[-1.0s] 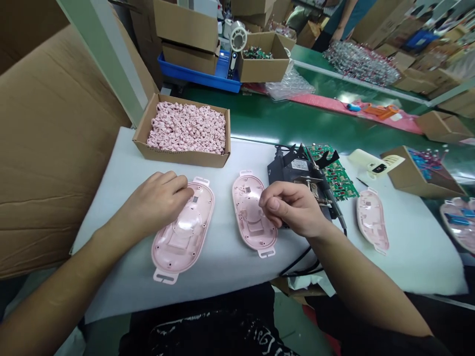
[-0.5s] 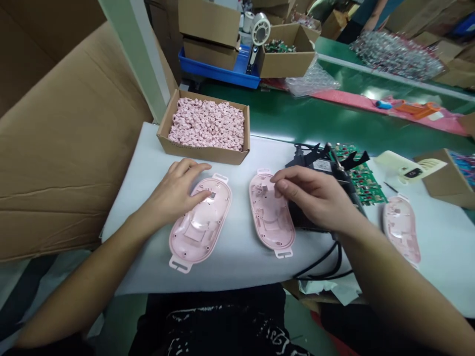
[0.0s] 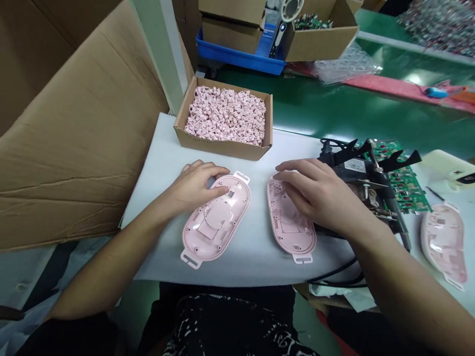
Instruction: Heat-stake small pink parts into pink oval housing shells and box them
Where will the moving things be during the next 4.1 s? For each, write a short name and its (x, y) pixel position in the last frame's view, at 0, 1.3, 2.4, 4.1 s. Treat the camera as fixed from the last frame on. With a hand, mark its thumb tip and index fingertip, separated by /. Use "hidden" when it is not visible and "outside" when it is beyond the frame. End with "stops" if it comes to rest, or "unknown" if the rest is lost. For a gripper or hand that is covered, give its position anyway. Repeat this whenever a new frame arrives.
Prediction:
pink oval housing shell: (217, 220) (212, 222) (216, 219) (218, 209)
pink oval housing shell: (291, 218) (289, 213) (296, 226) (287, 221)
black soldering iron: (393, 206) (393, 206) (393, 206) (348, 231)
left hand: (228, 188)/(229, 173) (229, 191)/(226, 182) (232, 186)/(235, 167) (279, 190)/(269, 196)
right hand: (287, 186)/(274, 180) (292, 183)/(273, 165) (331, 186)/(313, 167) (362, 226)/(351, 224)

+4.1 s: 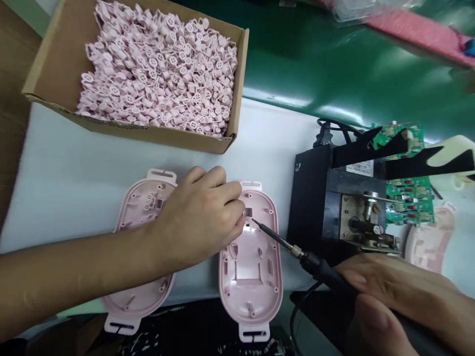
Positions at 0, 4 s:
pink oval housing shell: (142, 252) (132, 258)
pink oval housing shell: (250, 259) (180, 265)
black soldering iron: (330, 277) (191, 259)
left hand: (245, 209)/(233, 214) (141, 207)/(148, 206)
right hand: (353, 286)/(338, 281) (186, 261)/(193, 269)

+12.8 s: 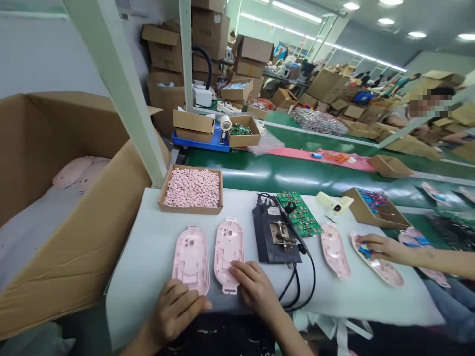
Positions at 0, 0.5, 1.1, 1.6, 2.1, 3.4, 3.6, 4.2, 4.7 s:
pink oval housing shell: (229, 255) (229, 258) (229, 258) (229, 258) (229, 255) (228, 259) (228, 264) (229, 266) (233, 257)
left hand: (206, 297)/(207, 302) (195, 208)/(197, 210) (196, 189)/(195, 193) (191, 238)/(194, 231) (193, 239)/(196, 237) (194, 234)/(195, 224) (223, 252)/(225, 246) (225, 254)/(228, 247) (192, 236)/(194, 225)
right hand: (245, 278)/(230, 268) (225, 212)/(220, 211) (211, 203)/(214, 199) (221, 208)/(215, 210) (232, 233)/(230, 236) (235, 232)/(226, 222) (235, 236)/(225, 224) (235, 236)/(225, 227) (269, 233)/(262, 224)

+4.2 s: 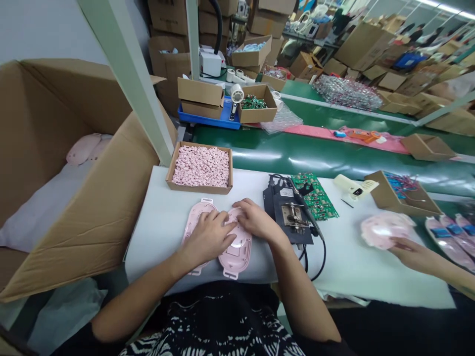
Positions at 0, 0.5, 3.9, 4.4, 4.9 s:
pink oval housing shell: (197, 233) (199, 237) hidden (196, 222) (198, 221)
black soldering iron: (310, 217) hidden (317, 199) (353, 210) outside
left hand: (232, 232)/(235, 225) (199, 214)/(201, 203) unknown
right hand: (242, 216)/(232, 206) (280, 213)/(273, 204) (317, 203)/(310, 193) (341, 205)/(331, 200) outside/(436, 293)

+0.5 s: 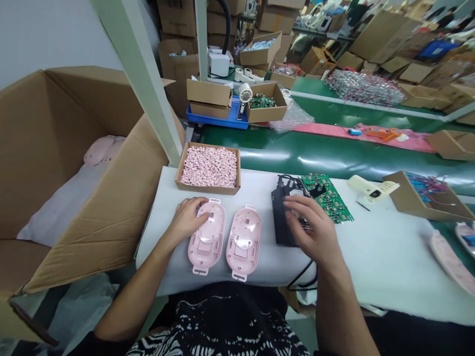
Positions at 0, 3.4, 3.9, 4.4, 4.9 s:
pink oval housing shell: (207, 235) hidden (204, 221) (206, 220) (208, 219)
black soldering iron: hidden (330, 200) (371, 214) outside outside
right hand: (290, 215)/(283, 205) (329, 205)/(323, 194) (357, 207)/(345, 202) outside/(469, 308) (424, 271)/(425, 261)

